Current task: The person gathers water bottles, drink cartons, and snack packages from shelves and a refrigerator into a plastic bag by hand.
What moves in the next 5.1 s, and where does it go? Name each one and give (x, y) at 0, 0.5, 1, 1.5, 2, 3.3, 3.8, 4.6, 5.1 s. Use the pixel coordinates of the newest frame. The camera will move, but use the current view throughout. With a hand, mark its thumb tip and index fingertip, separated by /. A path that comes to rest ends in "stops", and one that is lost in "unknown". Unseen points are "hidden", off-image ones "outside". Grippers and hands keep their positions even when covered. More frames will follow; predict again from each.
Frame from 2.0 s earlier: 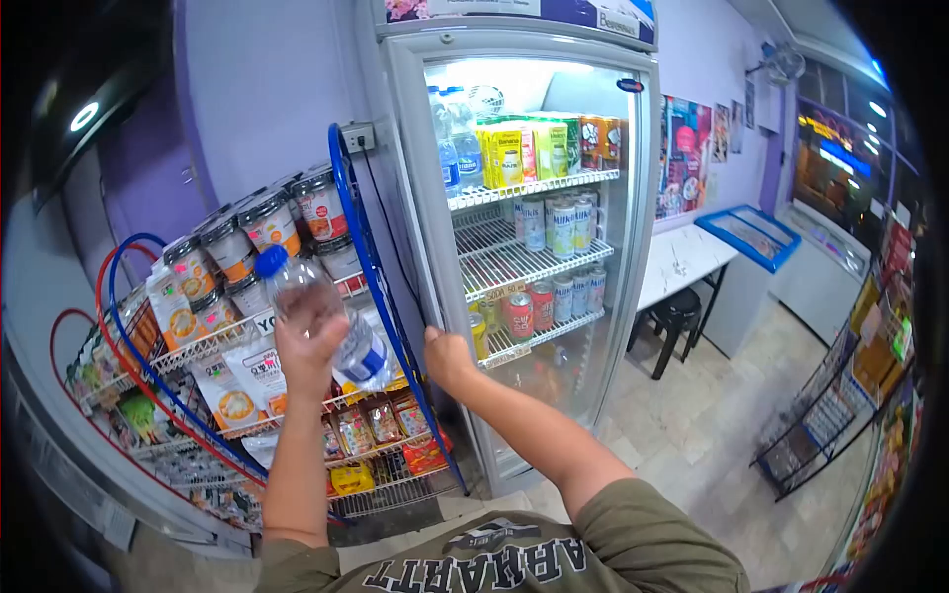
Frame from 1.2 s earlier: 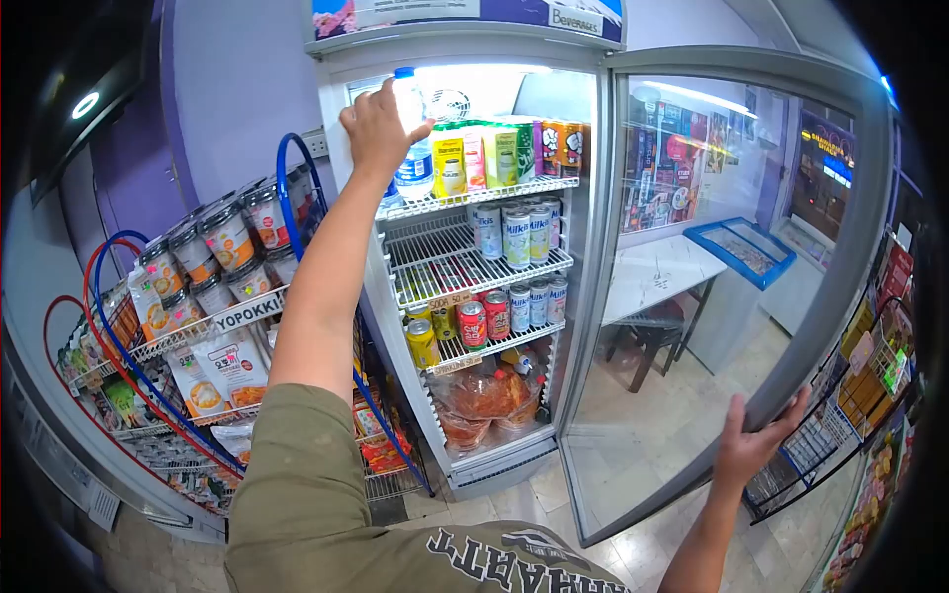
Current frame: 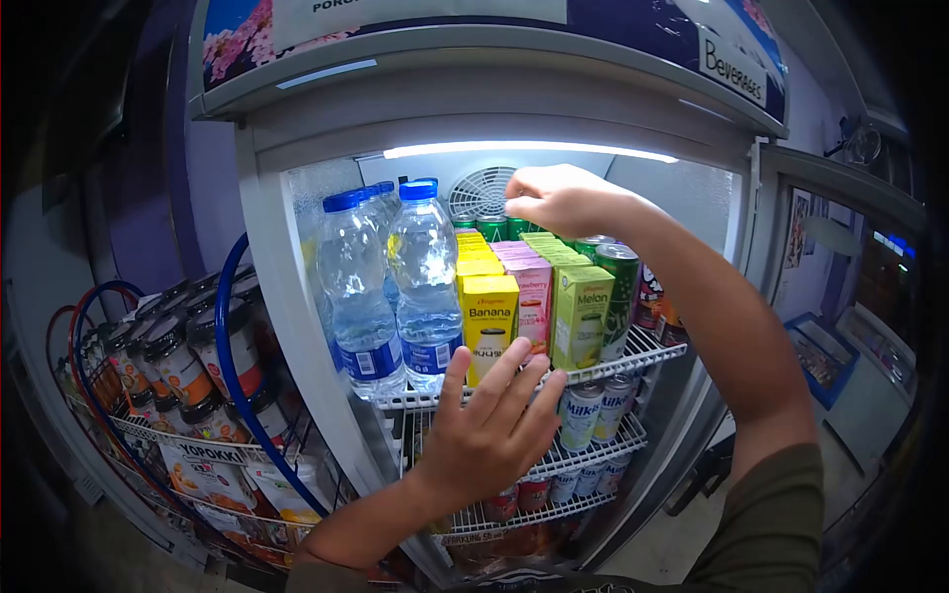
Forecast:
gray-framed glass beverage fridge door: (845, 348) (845, 348) (845, 348) (845, 348) (845, 348) (768, 496) outside hidden hidden
row of pink strawberry milk cartons: (526, 289) (527, 279) (535, 295) (534, 296) (543, 311) (543, 311) (543, 311) hidden hidden
left hand: (551, 427)/(560, 382) (574, 369)/(548, 303) (571, 371)/(548, 310) (551, 357)/(552, 320) (550, 395)/(549, 347) outside outside unknown
right hand: (511, 208)/(518, 203) (459, 239)/(477, 239) (458, 242)/(471, 244) (468, 244)/(470, 235) (613, 219)/(638, 174) unknown

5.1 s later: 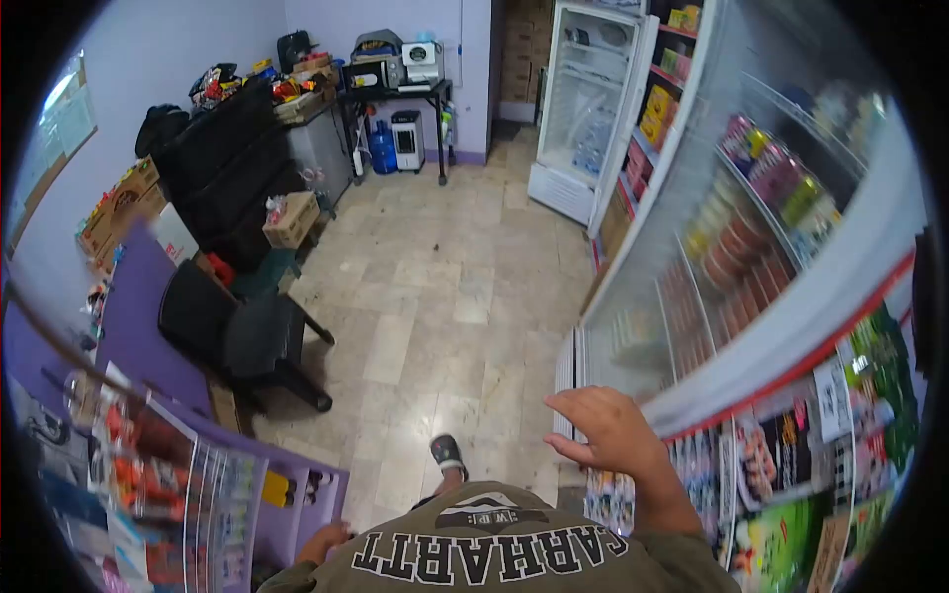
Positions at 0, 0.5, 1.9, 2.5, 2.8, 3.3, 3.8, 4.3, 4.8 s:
large clear plastic bag: (592, 145) (592, 145) (592, 145) (593, 129) (585, 119) (570, 120) (557, 112) (556, 109) (554, 120)
left hand: (355, 521)/(347, 512) (397, 281)/(389, 276) (487, 148)/(483, 154) (459, 143)/(453, 145) (482, 119)/(478, 120) (557, 80)/(562, 79) (542, 77)/(546, 84) (567, 78)/(570, 74) (563, 74)/(569, 75)
right hand: (556, 437)/(556, 400) (567, 196)/(574, 179) (610, 119)/(605, 126) (610, 101)/(609, 104) (604, 92)/(600, 97) (585, 86)/(581, 91) (580, 74)/(576, 77) (574, 68)/(570, 73) (560, 94)/(561, 96)

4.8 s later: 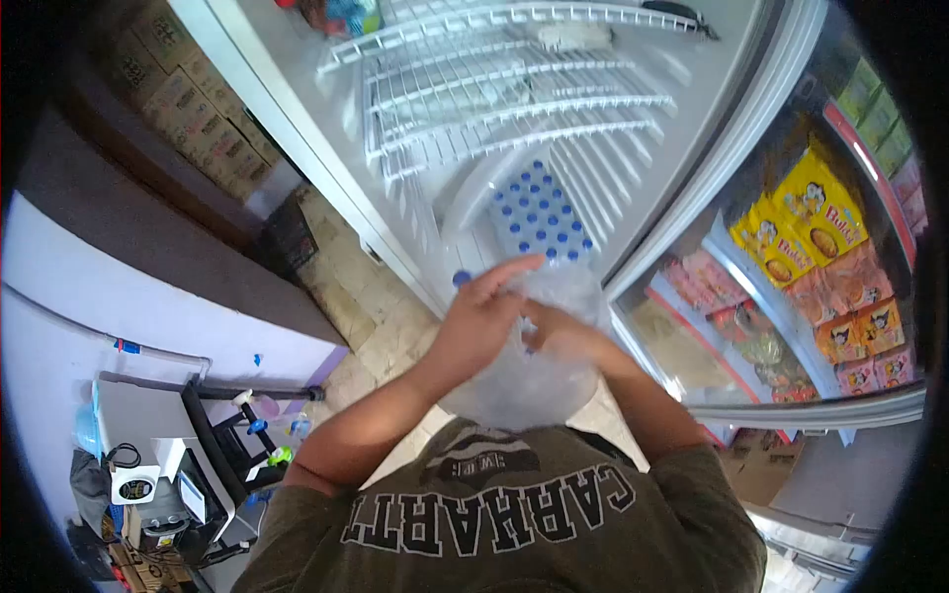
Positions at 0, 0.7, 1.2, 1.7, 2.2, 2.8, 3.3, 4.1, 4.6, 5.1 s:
large clear plastic bag: (522, 353) (486, 374) (478, 369) (483, 343) (495, 328) (511, 329) (522, 312) (531, 317) (538, 318) (534, 331)
clear water bottle with blue cap: hidden (485, 341) (677, 177) outside outside stops
clear water bottle with blue cap: hidden hidden hidden hidden hidden (494, 312) outside outside stops
left hand: (517, 291)/(529, 256) (444, 316)/(464, 285) (384, 287)/(417, 298) (320, 277)/(355, 275) (394, 244)/(426, 248) (412, 232)/(440, 240) (396, 208)/(430, 208) (409, 208)/(440, 207) (445, 226)/(478, 230) (448, 232)/(478, 241)
right hand: (522, 325)/(508, 306) (492, 352)/(477, 331) (819, 259)/(851, 227) (403, 0)/outside (479, 334)/(474, 324) (519, 330)/(518, 298) outside (548, 288)/(522, 274) (443, 302)/(434, 270) (436, 332)/(427, 309)

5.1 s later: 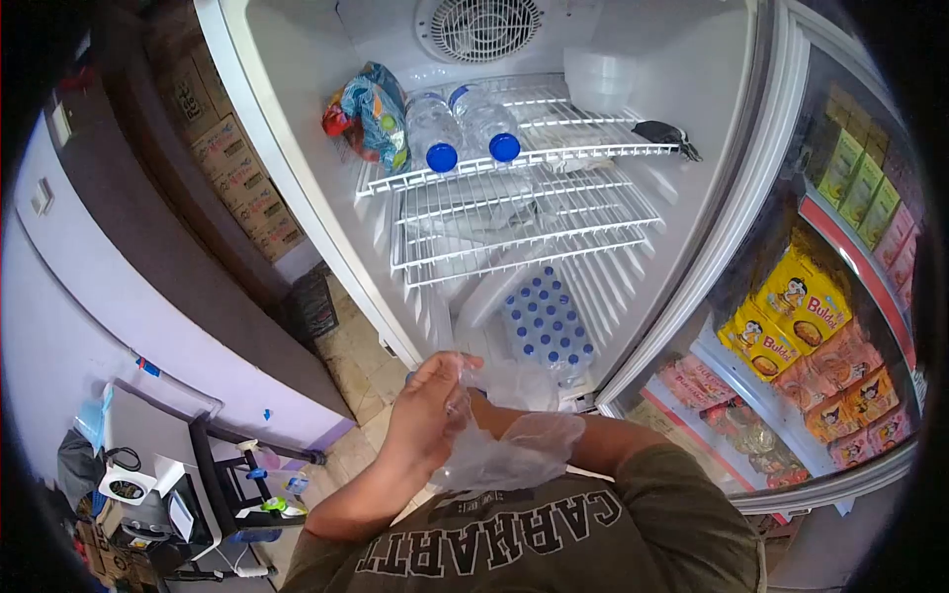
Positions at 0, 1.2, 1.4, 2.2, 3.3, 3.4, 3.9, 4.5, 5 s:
large clear plastic bag: (504, 430) (495, 413) (501, 401) (486, 410) (528, 388) (534, 383) (528, 439) (480, 542) (468, 501)
clear water bottle with blue cap: (482, 400) (528, 107) (533, 117) stops
clear water bottle with blue cap: hidden hidden hidden hidden hidden hidden hidden (487, 503) (592, 448)
left hand: (445, 351)/(468, 358) (400, 323)/(423, 322) (415, 320)/(440, 320) (440, 333)/(461, 336) (402, 329)/(424, 324) (405, 332)/(426, 328) (446, 350)/(471, 340) (455, 478)/(477, 478) (388, 455)/(401, 450)
right hand: (436, 421)/(430, 401) (549, 140)/(557, 107) (551, 169)/(553, 132) (438, 383)/(434, 365) (594, 114)/(617, 89) (585, 118)/(602, 96) (545, 430)/(536, 417) (463, 514)/(455, 500) (676, 506)/(710, 487)

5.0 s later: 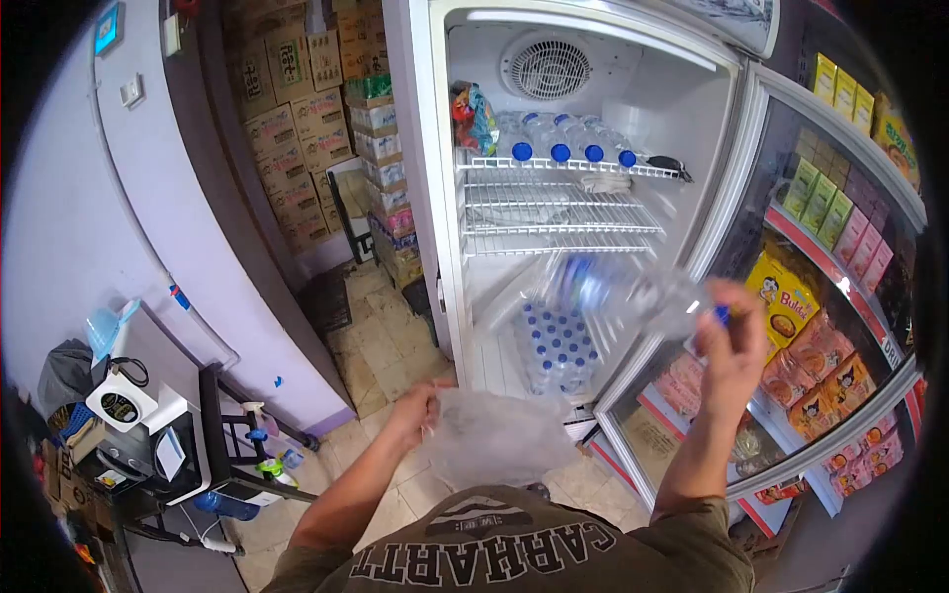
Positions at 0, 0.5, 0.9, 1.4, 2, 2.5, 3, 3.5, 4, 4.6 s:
large clear plastic bag: (500, 437) (473, 409) (459, 385) (414, 406) (530, 495) (526, 566) outside outside outside hidden
clear water bottle with blue cap: (633, 292) (534, 110) (541, 116) (541, 116) (541, 116) hidden hidden hidden hidden hidden
white-framed glass fridge door: (778, 311) (778, 311) (778, 311) (778, 311) (778, 311) (773, 367) (759, 387) (601, 539) outside hidden
left hand: (433, 386)/(445, 385) (434, 385)/(426, 394) (376, 340)/(377, 348) (315, 336)/(317, 327) (435, 457)/(443, 462) (469, 549)/(460, 535) outside outside unknown
right hand: (691, 316)/(707, 297) (532, 127)/(542, 116) (530, 174)/(539, 148) (508, 471)/(485, 447) (691, 450)/(703, 422) (868, 414)/(878, 405) (852, 471)/(859, 443) (632, 582)/(668, 558) outside unknown

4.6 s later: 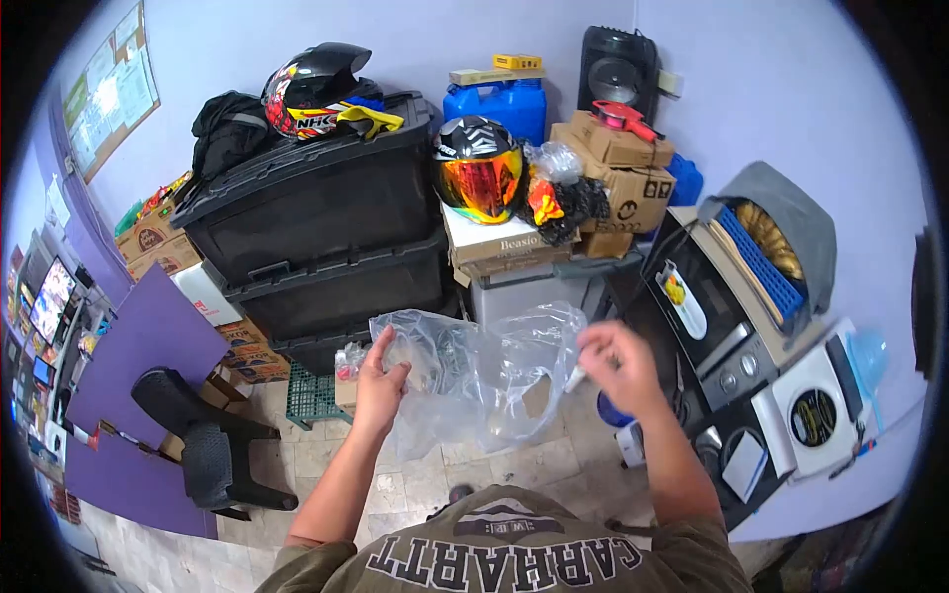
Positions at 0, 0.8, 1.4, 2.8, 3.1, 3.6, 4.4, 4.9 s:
large clear plastic bag: (474, 378) (500, 238) (513, 225) (518, 216) (516, 219) (510, 218) (458, 274) (372, 341)
crumpled clear plastic wrapper: (553, 162) (543, 166) (500, 232) (494, 224) (488, 227) (485, 230) hidden hidden
bunch of black and orange wrappers: (564, 206) (564, 206) (564, 206) (556, 184) (567, 188) (621, 218) (450, 309) (444, 355)
left hand: (407, 367)/(391, 331) (448, 242)/(439, 212) (470, 226)/(461, 196) (479, 213)/(486, 184) (472, 214)/(481, 188) (472, 198)/(477, 177) (516, 256)/(516, 207) (402, 320)/(374, 271)
right hand: (584, 360)/(585, 338) (544, 177)/(548, 150) (509, 228)/(502, 208) (532, 215)/(541, 179) (565, 183)/(569, 162) (656, 202)/(663, 183) (500, 298)/(488, 298) (432, 352)/(414, 340)

